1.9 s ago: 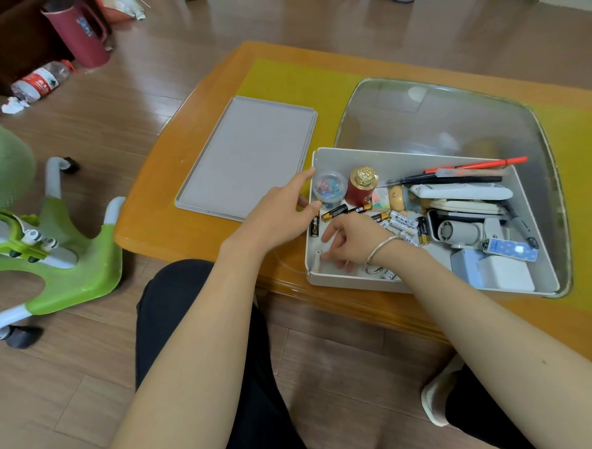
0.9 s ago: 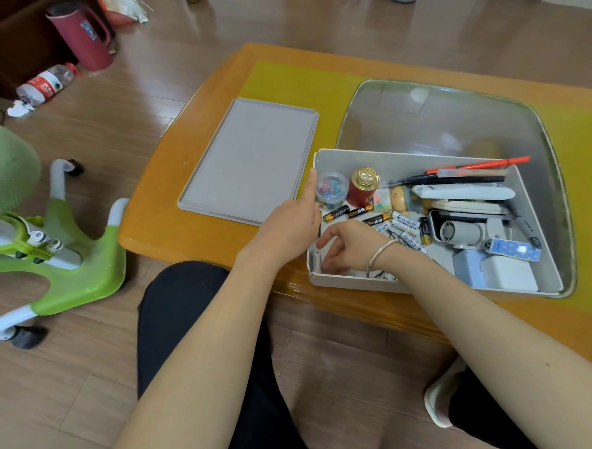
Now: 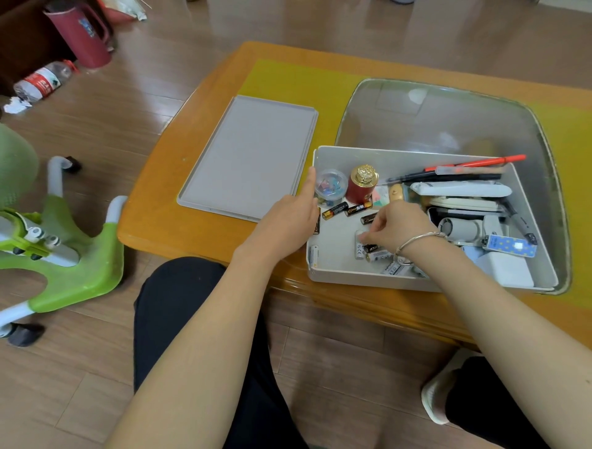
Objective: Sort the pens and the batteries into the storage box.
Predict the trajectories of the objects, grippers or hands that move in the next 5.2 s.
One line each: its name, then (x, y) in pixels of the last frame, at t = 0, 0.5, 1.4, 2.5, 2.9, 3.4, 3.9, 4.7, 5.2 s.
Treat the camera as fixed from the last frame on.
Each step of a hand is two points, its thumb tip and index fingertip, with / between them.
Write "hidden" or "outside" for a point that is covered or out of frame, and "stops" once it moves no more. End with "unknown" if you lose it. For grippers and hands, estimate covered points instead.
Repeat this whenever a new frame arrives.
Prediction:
white battery: (360, 244) (356, 239) (336, 258) (323, 259) stops
black and gold battery: (335, 210) (335, 210) (335, 210) (335, 210) (327, 214) (332, 223) (335, 219) (341, 212) (343, 214)
left hand: (315, 198)/(311, 161) (314, 197)/(311, 161) (316, 196)/(313, 162) (318, 194)/(314, 160) (310, 199)/(317, 166) (313, 197)/(316, 173) (314, 193)/(315, 177) (315, 194)/(315, 163) (314, 195)/(315, 164)
right hand: (357, 234)/(374, 239) (350, 238)/(371, 238) (329, 248)/(332, 246) (324, 257)/(311, 242) (313, 220)/(316, 205) (325, 235)/(330, 222) (314, 221)/(317, 215) (346, 212)/(349, 213) (338, 220)/(358, 224)

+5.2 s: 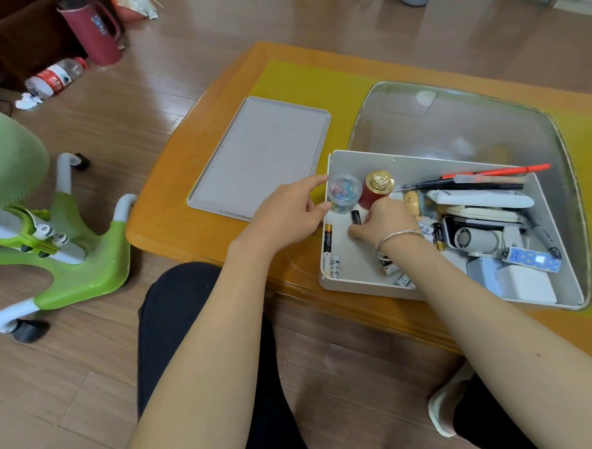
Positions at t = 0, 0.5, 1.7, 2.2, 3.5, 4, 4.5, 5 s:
black and gold battery: (356, 220) (351, 222) (336, 240) (340, 248) stops
black and gold battery: hidden hidden hidden hidden (376, 229) (375, 239) (348, 249) (348, 247)
left hand: (329, 200)/(329, 169) (330, 203)/(330, 171) (326, 198)/(324, 173) (325, 197)/(323, 173) (330, 210)/(322, 181) stops
right hand: (350, 226)/(372, 230) (348, 225)/(361, 239) (332, 238)/(338, 227) (344, 247)/(344, 227) (363, 226)/(386, 224) (370, 239)/(370, 233) (349, 267)/(349, 231) (346, 266)/(339, 231)

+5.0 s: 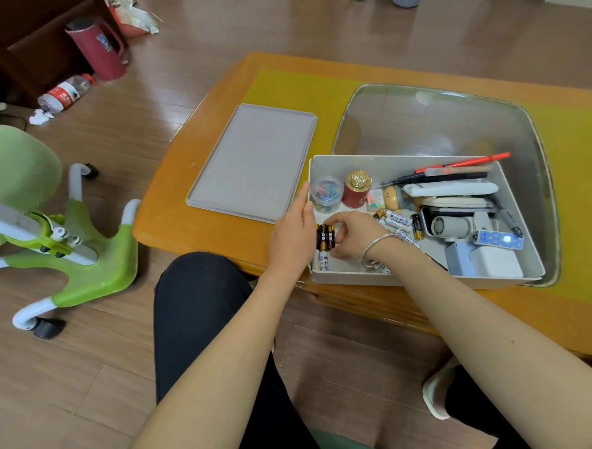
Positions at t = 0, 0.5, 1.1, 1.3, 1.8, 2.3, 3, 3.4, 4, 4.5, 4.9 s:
black and gold battery: hidden hidden (370, 224) (370, 224) (356, 226) (349, 240) (338, 235) stops
white battery: hidden hidden (371, 238) (371, 238) (371, 238) hidden hidden hidden (371, 242) (356, 232) (342, 257)
right hand: (330, 254)/(323, 223) (340, 249)/(332, 216) (379, 221)/(366, 216) (376, 220)/(364, 215) (352, 230)/(349, 223) (341, 226)/(346, 224) (330, 251)/(332, 220) (329, 248)/(334, 214) (359, 233)/(369, 217) (352, 224)/(349, 219) (338, 251)/(344, 247)

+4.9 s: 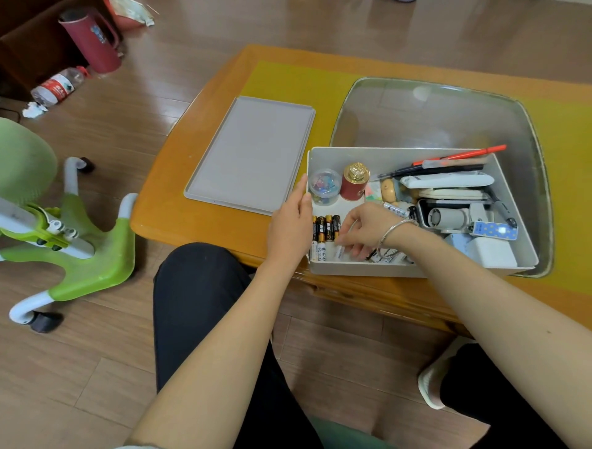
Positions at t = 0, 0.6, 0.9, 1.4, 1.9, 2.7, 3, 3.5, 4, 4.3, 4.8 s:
black and gold battery: (374, 246) (374, 246) (367, 250) (345, 231) stops
white battery: (379, 253) (379, 253) (379, 253) (379, 253) (375, 252) (338, 252) stops
white battery: (389, 256) (389, 256) (389, 256) (389, 256) (389, 256) (389, 256) (389, 256) (385, 257) (349, 253) stops
right hand: (336, 242)/(342, 239) (366, 244)/(364, 235) (364, 255)/(365, 244) (345, 233)/(350, 222) (368, 260)/(369, 249) (355, 244)/(364, 245) (368, 248)/(388, 239) (372, 255)/(387, 241) (347, 255)/(353, 245) (346, 256)/(349, 224) (343, 245)/(343, 209)

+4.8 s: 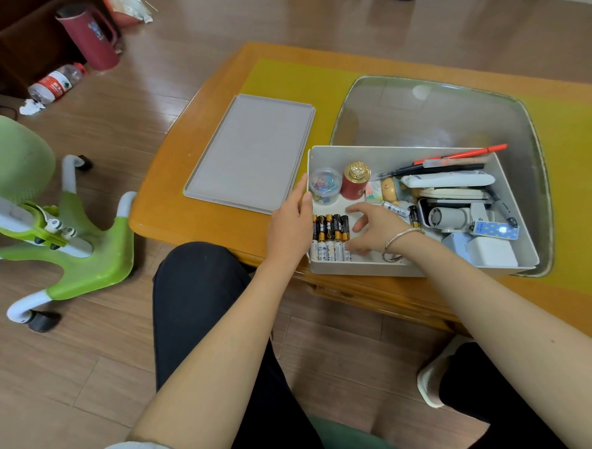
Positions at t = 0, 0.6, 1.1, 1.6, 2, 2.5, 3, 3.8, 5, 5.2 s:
white battery: hidden hidden (387, 210) (375, 208) (360, 241) (355, 252) stops
white battery: hidden hidden hidden hidden hidden hidden (386, 211) (363, 252) stops
right hand: (343, 244)/(343, 208) (385, 224)/(386, 217) (398, 211)/(392, 197) (374, 204)/(380, 204) (351, 232)/(358, 230) (372, 210)/(377, 207) (390, 212)/(392, 197) (372, 248)/(360, 244) (373, 235)/(374, 228) (372, 242)/(376, 240)

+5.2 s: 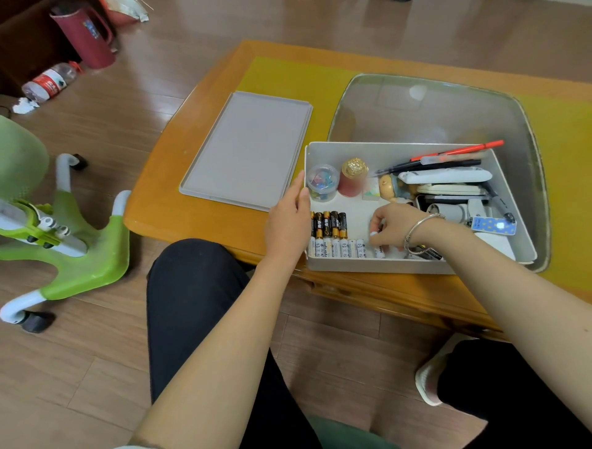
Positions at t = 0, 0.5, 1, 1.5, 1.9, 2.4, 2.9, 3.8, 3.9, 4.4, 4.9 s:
black and gold battery: hidden hidden hidden (394, 245) (385, 238) (381, 243) stops
white battery: hidden hidden hidden hidden hidden hidden hidden hidden hidden (399, 222) (359, 226)
right hand: (370, 239)/(374, 236) (374, 244)/(369, 241) (408, 254)/(424, 246) (398, 251)/(405, 249) (398, 242)/(402, 245) (342, 210)/(351, 209) (392, 202)/(382, 196) (428, 248)/(441, 245) (421, 248)/(436, 251) (400, 219)/(397, 215) (358, 218)/(356, 212)

